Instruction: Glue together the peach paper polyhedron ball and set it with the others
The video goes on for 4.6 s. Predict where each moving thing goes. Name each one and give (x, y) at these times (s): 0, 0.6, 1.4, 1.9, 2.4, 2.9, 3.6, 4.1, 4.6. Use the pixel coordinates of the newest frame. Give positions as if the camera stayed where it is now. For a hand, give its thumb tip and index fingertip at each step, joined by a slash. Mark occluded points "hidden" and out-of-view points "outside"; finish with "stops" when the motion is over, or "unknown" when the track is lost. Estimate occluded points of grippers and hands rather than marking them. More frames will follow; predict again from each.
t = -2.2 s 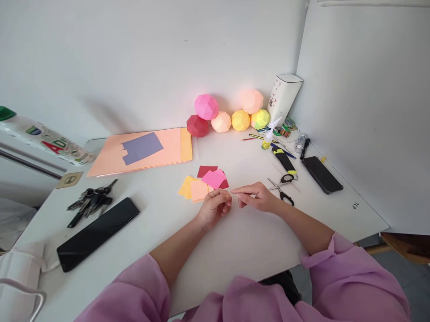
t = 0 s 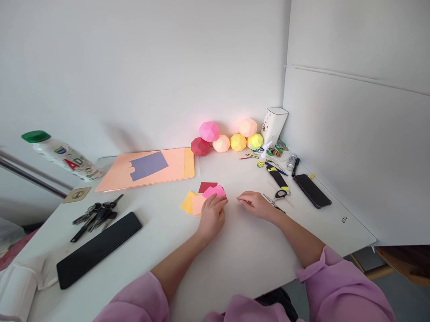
pile of colored paper cutouts: (204, 199) (195, 197) (197, 195) (199, 196) (221, 206) (221, 203) (222, 203) stops
left hand: (221, 207)/(229, 202) (213, 202)/(219, 197) (201, 199)/(206, 199) (202, 202)/(209, 200) (226, 220)/(215, 201) (224, 218)/(213, 195) (222, 216)/(221, 204) (221, 217)/(223, 209) (220, 217)/(222, 222)
right hand: (242, 199)/(236, 201) (227, 238)/(221, 212) (184, 311)/(170, 273) (246, 190)/(247, 179) (231, 200)/(223, 191) (230, 205)/(223, 193) (230, 206)/(222, 199) (200, 291)/(182, 287) unknown

